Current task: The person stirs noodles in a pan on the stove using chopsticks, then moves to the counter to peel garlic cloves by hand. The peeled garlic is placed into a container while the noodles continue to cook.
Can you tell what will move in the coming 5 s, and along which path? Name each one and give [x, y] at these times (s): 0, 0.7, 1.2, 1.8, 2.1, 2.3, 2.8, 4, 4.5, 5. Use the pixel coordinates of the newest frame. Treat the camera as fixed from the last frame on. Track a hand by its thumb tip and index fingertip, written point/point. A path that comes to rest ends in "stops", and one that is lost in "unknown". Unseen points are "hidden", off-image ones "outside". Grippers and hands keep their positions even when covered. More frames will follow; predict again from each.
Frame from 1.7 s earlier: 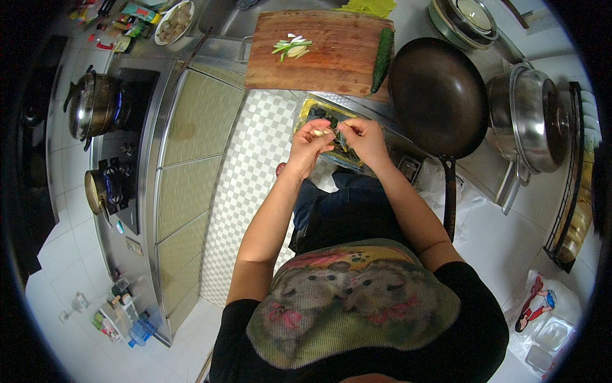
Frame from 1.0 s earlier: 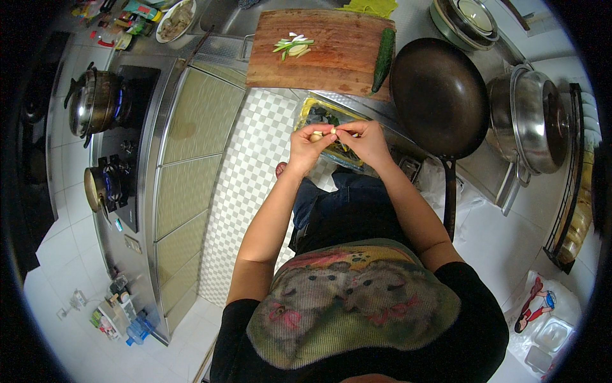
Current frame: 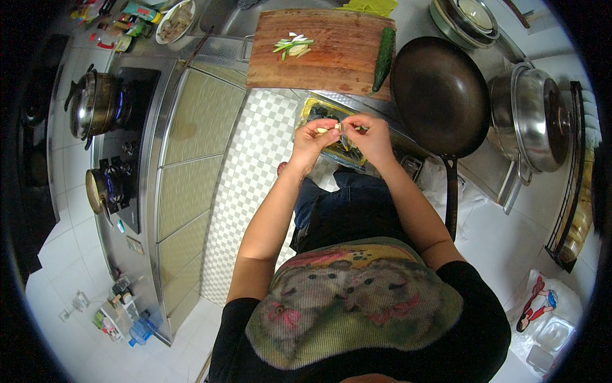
left hand: [337, 132]/[336, 123] [327, 128]/[329, 122] [324, 127]/[327, 120] [331, 136]/[333, 130] [333, 137]/[336, 132] [333, 134]/[335, 131] [326, 130]/[331, 124] [330, 130]/[328, 125] [319, 124]/[322, 119] [327, 127]/[330, 122]

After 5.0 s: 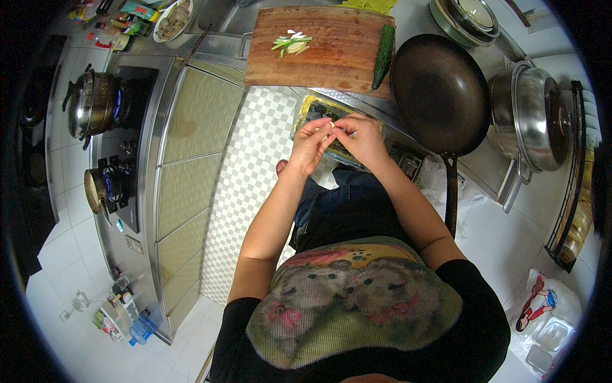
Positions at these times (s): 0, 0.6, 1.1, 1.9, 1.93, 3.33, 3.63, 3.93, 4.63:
left hand: [326, 125]/[329, 120] [328, 131]/[334, 126] [324, 127]/[332, 120] [327, 129]/[332, 122] [328, 129]/[333, 123] [330, 130]/[335, 124] [328, 129]/[334, 122] [323, 127]/[331, 120] [310, 115]/[332, 111]
right hand: [339, 130]/[339, 125] [343, 132]/[346, 129] [350, 126]/[348, 121] [338, 132]/[339, 127] [338, 132]/[339, 128] [342, 125]/[344, 126] [352, 121]/[350, 117] [351, 123]/[346, 118] [335, 136]/[335, 126]

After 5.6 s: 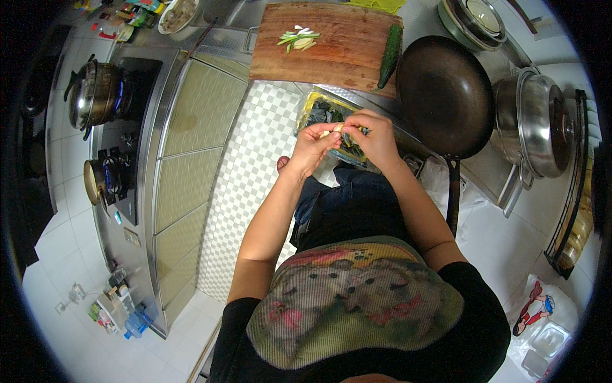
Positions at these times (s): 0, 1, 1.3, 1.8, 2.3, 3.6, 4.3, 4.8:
garlic cloves: [334, 129] [332, 130] [335, 131] [329, 129] [334, 126] [331, 128] [322, 119] [335, 130]
left hand: [337, 134]/[340, 126] [334, 133]/[337, 123] [335, 135]/[338, 126] [324, 126]/[331, 120] [334, 130]/[336, 122] [338, 134]/[338, 124] [322, 120]/[326, 111] [331, 127]/[336, 125]

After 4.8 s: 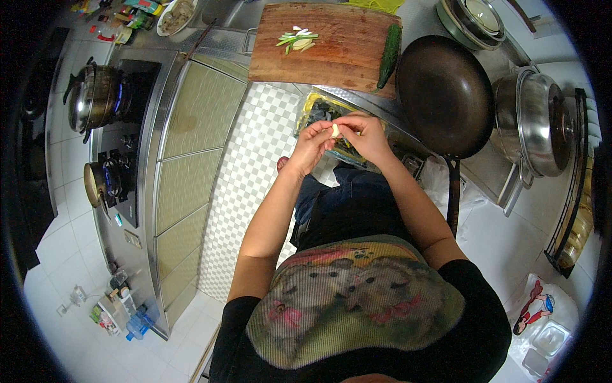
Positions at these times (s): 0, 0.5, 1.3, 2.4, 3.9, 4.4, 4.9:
left hand: [330, 128]/[336, 126] [325, 122]/[331, 122] [322, 121]/[325, 118] [323, 123]/[335, 125] [333, 125]/[333, 120] [340, 124]/[344, 121] [335, 127]/[340, 123]

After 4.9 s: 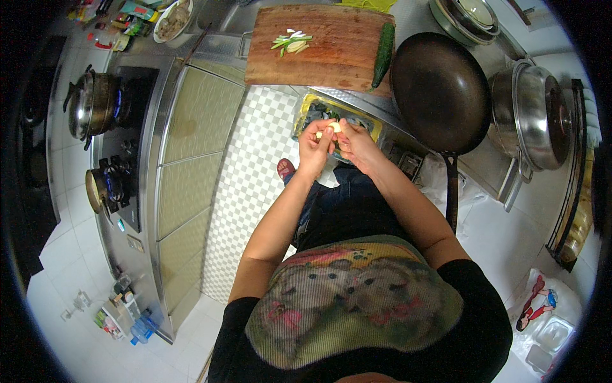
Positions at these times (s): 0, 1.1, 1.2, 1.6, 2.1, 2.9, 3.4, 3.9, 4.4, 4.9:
left hand: [332, 128]/[336, 123] [325, 127]/[327, 133] [325, 129]/[327, 135] [325, 130]/[326, 136] [326, 125]/[331, 131] [317, 123]/[319, 122] [323, 132]/[324, 120] [329, 125]/[334, 123] [324, 123]/[329, 123] [324, 126]/[328, 129]
right hand: [342, 119]/[337, 134] [332, 132]/[343, 139] [333, 135]/[345, 141] [333, 139]/[343, 142] [336, 135]/[341, 147] [344, 127]/[346, 132] [353, 128]/[350, 123] [337, 127]/[336, 123] [352, 131]/[358, 135] [359, 147]/[362, 144]

